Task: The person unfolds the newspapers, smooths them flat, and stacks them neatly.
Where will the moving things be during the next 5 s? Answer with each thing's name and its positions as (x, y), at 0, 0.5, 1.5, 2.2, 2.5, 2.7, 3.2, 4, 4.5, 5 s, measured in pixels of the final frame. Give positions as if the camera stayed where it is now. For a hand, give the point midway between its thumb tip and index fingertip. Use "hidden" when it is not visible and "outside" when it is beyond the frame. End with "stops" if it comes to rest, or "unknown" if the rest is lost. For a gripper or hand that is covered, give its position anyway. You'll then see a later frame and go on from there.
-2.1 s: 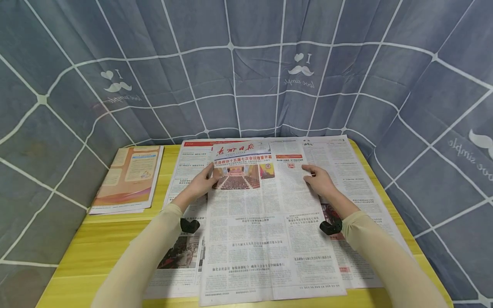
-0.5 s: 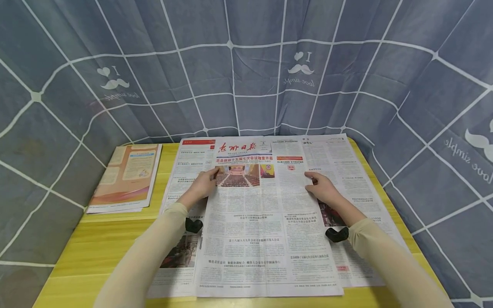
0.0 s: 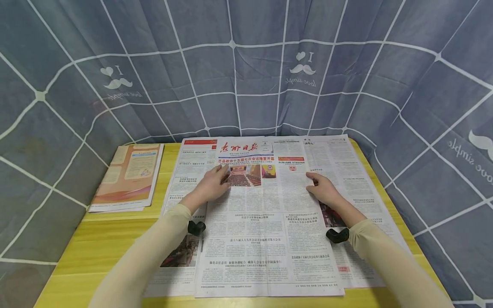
left hand: (226, 174) (272, 199) unknown
right hand: (305, 180) (306, 177) (309, 176) (299, 174) (294, 174) (294, 174) (295, 174) (292, 177) (296, 180) (303, 181)

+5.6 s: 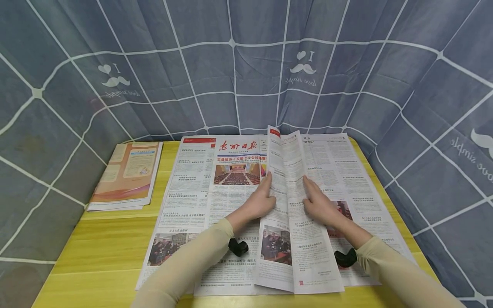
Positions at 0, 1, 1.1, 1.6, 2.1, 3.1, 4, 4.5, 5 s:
left hand: (269, 184) (239, 172) (235, 171) (212, 164) (192, 158) (168, 167) (164, 180) (166, 185) (166, 186)
right hand: (303, 186) (305, 184) (306, 183) (316, 177) (330, 169) (348, 170) (352, 177) (354, 182) (359, 184)

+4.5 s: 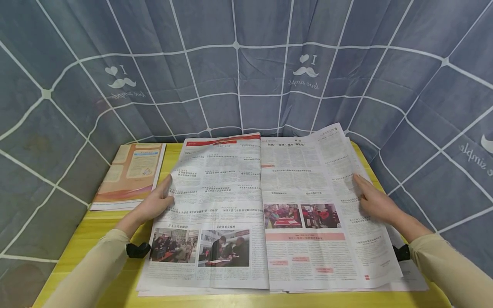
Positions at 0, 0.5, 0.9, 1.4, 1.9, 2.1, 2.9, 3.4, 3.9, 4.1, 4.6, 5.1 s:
right hand: (355, 184) (360, 185) (365, 186) (364, 187) (364, 191) (365, 193) (371, 209) (371, 210) (363, 204) (348, 200) (305, 192) (271, 189)

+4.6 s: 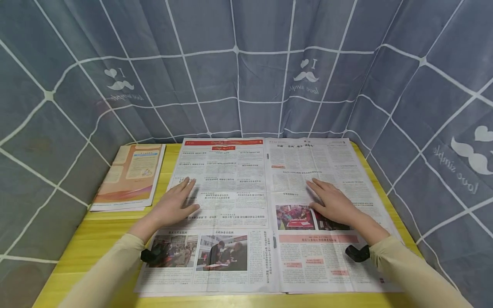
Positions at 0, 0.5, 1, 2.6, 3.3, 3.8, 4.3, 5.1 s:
orange printed newspaper: (131, 175) (131, 175) (131, 175) (132, 174) (139, 165) (143, 158) (177, 145) (230, 157)
left hand: (193, 193) (184, 188) (154, 182) (111, 192) unknown
right hand: (307, 193) (273, 191) (248, 190) (185, 199) (185, 201) (190, 190) (203, 175) (254, 165)

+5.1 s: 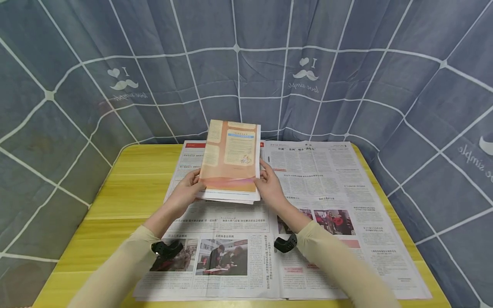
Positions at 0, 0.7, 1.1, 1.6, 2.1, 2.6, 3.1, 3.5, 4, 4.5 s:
orange printed newspaper: (230, 160) (267, 177) (274, 182) (275, 186) (275, 187) (275, 187) (273, 186) (271, 184) (269, 183) (265, 184)
left hand: (201, 175) (241, 189) (249, 191) (249, 193) (249, 198) (252, 201) unknown
right hand: (255, 168) (291, 182) (298, 186) (298, 190) (298, 193) (297, 192) (296, 190) (291, 192) (283, 198) (275, 188)

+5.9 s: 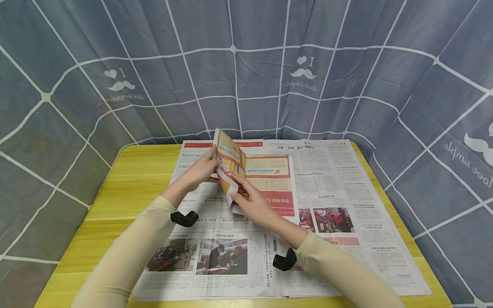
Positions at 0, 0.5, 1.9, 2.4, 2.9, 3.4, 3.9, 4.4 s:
orange printed newspaper: (250, 181) (246, 183) (245, 185) (255, 189) (262, 192) stops
left hand: (215, 152) (208, 154) (192, 178) (201, 185) (208, 190) (208, 190) (211, 189) (217, 193)
right hand: (229, 183) (262, 184) (296, 183) (303, 185) (312, 189) stops

